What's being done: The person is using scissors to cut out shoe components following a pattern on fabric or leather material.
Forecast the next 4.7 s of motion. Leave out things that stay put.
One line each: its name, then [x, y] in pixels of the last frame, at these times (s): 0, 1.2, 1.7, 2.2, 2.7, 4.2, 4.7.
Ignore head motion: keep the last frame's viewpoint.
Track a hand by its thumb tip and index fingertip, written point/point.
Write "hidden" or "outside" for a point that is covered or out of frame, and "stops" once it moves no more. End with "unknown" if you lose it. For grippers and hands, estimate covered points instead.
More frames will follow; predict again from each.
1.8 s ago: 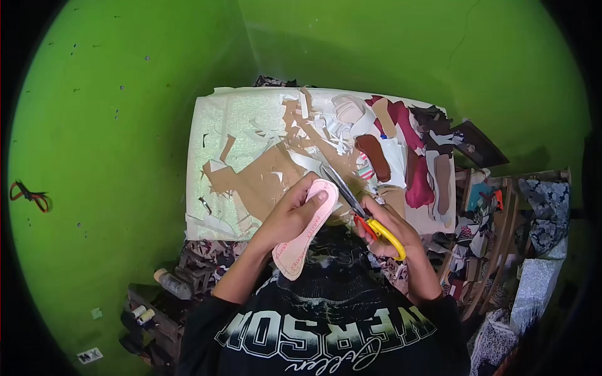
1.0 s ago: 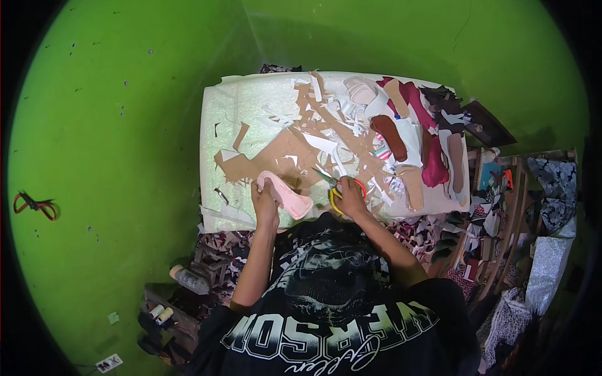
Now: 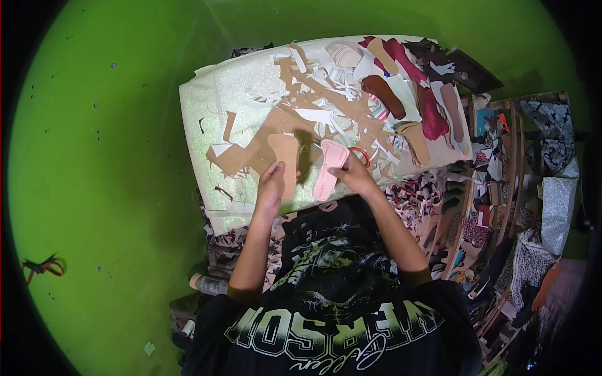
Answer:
scissors with red and yellow handles: [357, 155] [357, 155] [357, 155] [357, 155] [348, 157] [343, 161] [343, 161]
pink insole template: [329, 170] [327, 165] [327, 165] [327, 165] [320, 157] [251, 159] [233, 153]
tan insole cutout: [285, 164] [410, 143] [412, 144] [410, 145] [416, 142] stops
large tan fabric sheet: [263, 146] [263, 146] [263, 146] [263, 146] [263, 146] [280, 143] [281, 143]
left hand: [283, 165]/[290, 162] [400, 133]/[396, 129] [408, 145]/[407, 128] [408, 146]/[407, 126] [321, 168]/[317, 155] [223, 162]/[223, 139] [221, 155]/[223, 139]
right hand: [328, 170]/[330, 151] [419, 162]/[420, 164] [415, 157]/[421, 144] [411, 159]/[416, 146] [361, 170]/[364, 159] [272, 165]/[257, 156] [251, 160]/[238, 152]

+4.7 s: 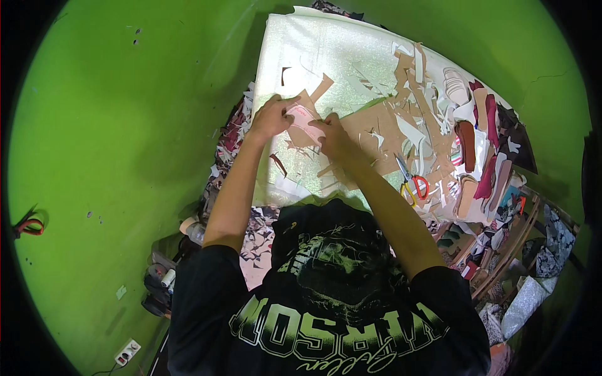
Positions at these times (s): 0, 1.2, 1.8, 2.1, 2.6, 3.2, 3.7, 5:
pink insole template: [307, 123] [342, 134] [348, 154] [357, 163] [361, 171] [351, 159] [338, 147] [322, 146]
large tan fabric sheet: [364, 139] [372, 174] [373, 184] [375, 188] [382, 184] [377, 180] [372, 178] [367, 173]
left hand: [291, 119]/[299, 101] [337, 140]/[332, 117] [345, 148]/[341, 140] [355, 158]/[350, 145] [360, 166]/[355, 148] [328, 143]/[337, 141] [311, 137]/[320, 134] [318, 142]/[313, 131]
right hand: [322, 140]/[311, 124] [353, 152]/[352, 107] [360, 154]/[354, 130] [371, 144]/[367, 142] [370, 135]/[365, 143] [357, 160]/[361, 152] [355, 160]/[357, 148] [354, 158]/[350, 134]

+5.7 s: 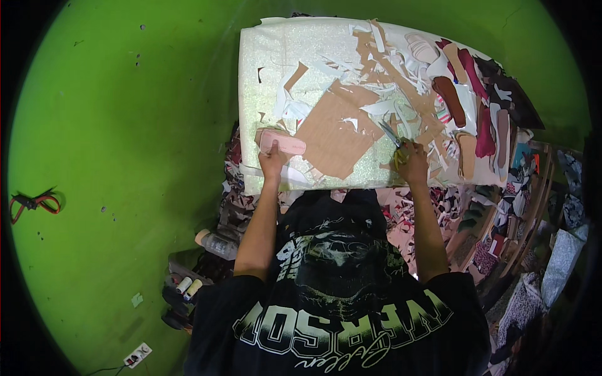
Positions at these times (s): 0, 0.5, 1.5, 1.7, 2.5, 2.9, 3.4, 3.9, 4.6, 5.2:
scissors with red and yellow handles: [399, 147] [370, 181] [293, 163] [295, 165] [298, 165] [307, 159] [310, 141] [303, 119] [398, 111] [505, 169]
pink insole template: [282, 143] [283, 138] [279, 146] [279, 147] [280, 153] [277, 151] [272, 138] [265, 134] [315, 122] [423, 143]
large tan fabric sheet: [336, 129] [336, 127] [331, 124] [331, 125] [330, 123] [323, 115] [318, 108] stops
small tan fabric piece: hidden hidden hidden hidden hidden hidden [275, 150] [269, 146] [313, 136] [418, 155]
left hand: [277, 141]/[277, 139] [276, 136]/[275, 133] [273, 146]/[276, 147] [273, 148]/[276, 148] [275, 155]/[275, 154] [271, 151]/[271, 150] [266, 137]/[268, 136] [259, 133]/[261, 134] [304, 112]/[306, 107] [410, 115]/[411, 113]
right hand: [397, 161]/[405, 141] [366, 182]/[370, 170] [312, 158]/[300, 175] [312, 161]/[303, 176] [311, 160]/[308, 175] [319, 157]/[324, 179] [320, 151]/[325, 159] [314, 137]/[317, 146] [355, 142]/[372, 126] [447, 171]/[458, 155]

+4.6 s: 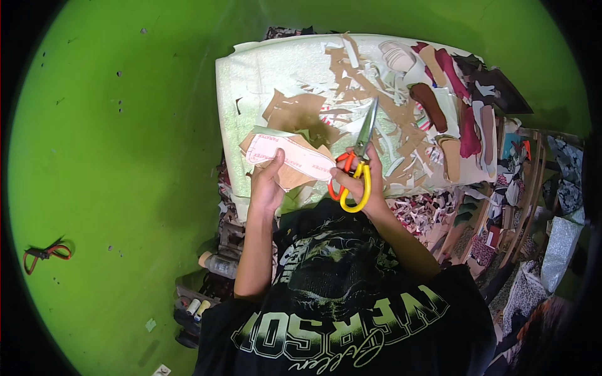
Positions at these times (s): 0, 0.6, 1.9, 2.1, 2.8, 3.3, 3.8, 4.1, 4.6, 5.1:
scissors with red and yellow handles: [357, 160] [445, 176] [462, 177] [461, 176] [460, 167] [456, 190] [461, 206] [466, 208] [458, 202] [465, 204]
pink insole template: [292, 157] [398, 166] [425, 154] [425, 149] [426, 134] [423, 131] [435, 131] [418, 132] [411, 130] [421, 133]
small tan fabric piece: [292, 171] [393, 178] [423, 171] [423, 167] [424, 154] [409, 144] [422, 148] [405, 152] [399, 153] [408, 157]
left hand: [280, 150]/[283, 141] [381, 144]/[382, 140] [417, 140]/[409, 131] [429, 145]/[416, 133] [421, 171]/[424, 152] [439, 156]/[426, 147] [450, 157]/[440, 150] [442, 161]/[428, 159] [439, 171]/[418, 164] [440, 161]/[432, 172]
right hand: [331, 173]/[347, 153] [426, 187]/[437, 169] [447, 184]/[457, 167] [446, 181]/[456, 164] [445, 170]/[455, 158] [452, 199]/[447, 180] [473, 226]/[443, 201] [485, 227]/[445, 202] [471, 213]/[441, 191] [485, 220]/[442, 191]

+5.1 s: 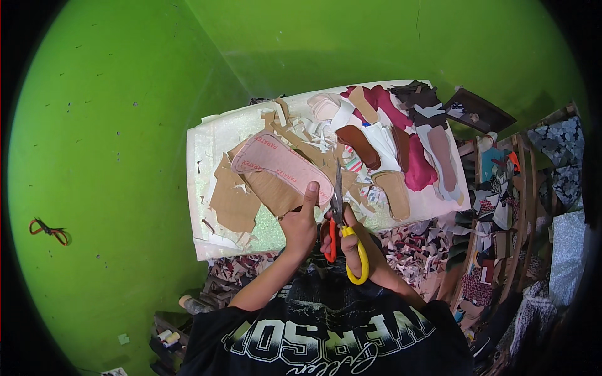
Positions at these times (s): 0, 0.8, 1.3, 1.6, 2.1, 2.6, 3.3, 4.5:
scissors with red and yellow handles: [341, 227] [344, 232] [345, 233] [350, 233] [351, 231] [356, 229] [357, 222] [375, 180]
pink insole template: [285, 164] [288, 166] [287, 163] [294, 167] [302, 170] [315, 168] [326, 177] [332, 195]
small tan fabric piece: [274, 187] [274, 186] [274, 184] [279, 186] [284, 187] [294, 179] [304, 185] [314, 193]
left hand: [311, 187]/[317, 202] [314, 190]/[311, 190] [308, 187]/[309, 184] [315, 192]/[310, 180] [321, 196]/[315, 182] [328, 198]/[318, 180] [334, 206]/[322, 180] [335, 225]/[330, 195]
right hand: [354, 239]/[328, 219] [351, 255]/[334, 224] [355, 255]/[337, 230] [361, 254]/[346, 230] [369, 246]/[342, 231] [358, 250]/[348, 226] [347, 239]/[358, 221] [338, 192]/[360, 167]

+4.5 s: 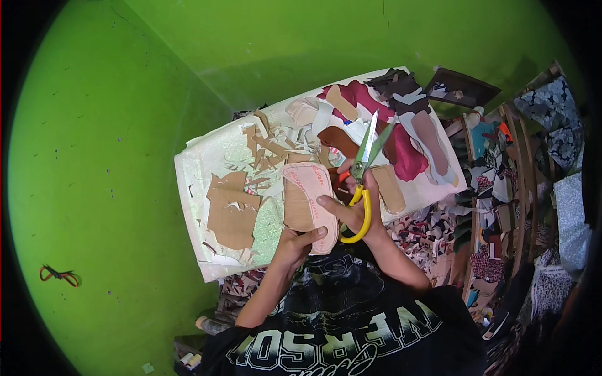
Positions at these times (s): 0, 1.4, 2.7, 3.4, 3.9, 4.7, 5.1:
scissors with red and yellow handles: [358, 183] [347, 211] [355, 210] [365, 211] [365, 209] [352, 222] [351, 224]
pink insole template: [318, 204] [315, 224] [305, 210] [307, 204] [307, 207] stops
small tan fabric piece: [299, 205] [300, 233] [302, 226] [305, 223] [304, 224] [300, 224] [298, 224]
left hand: [325, 233]/[317, 203] [312, 207]/[314, 197] [294, 198]/[269, 187] [290, 196]/[264, 192] [289, 197]/[264, 193] [295, 196]/[288, 183] [299, 195]/[294, 187]
right hand: [322, 201]/[341, 173] [327, 217]/[331, 192] [330, 225]/[336, 199] [341, 216]/[353, 201] [341, 214]/[353, 203] [330, 231]/[338, 216] [330, 232]/[337, 218]

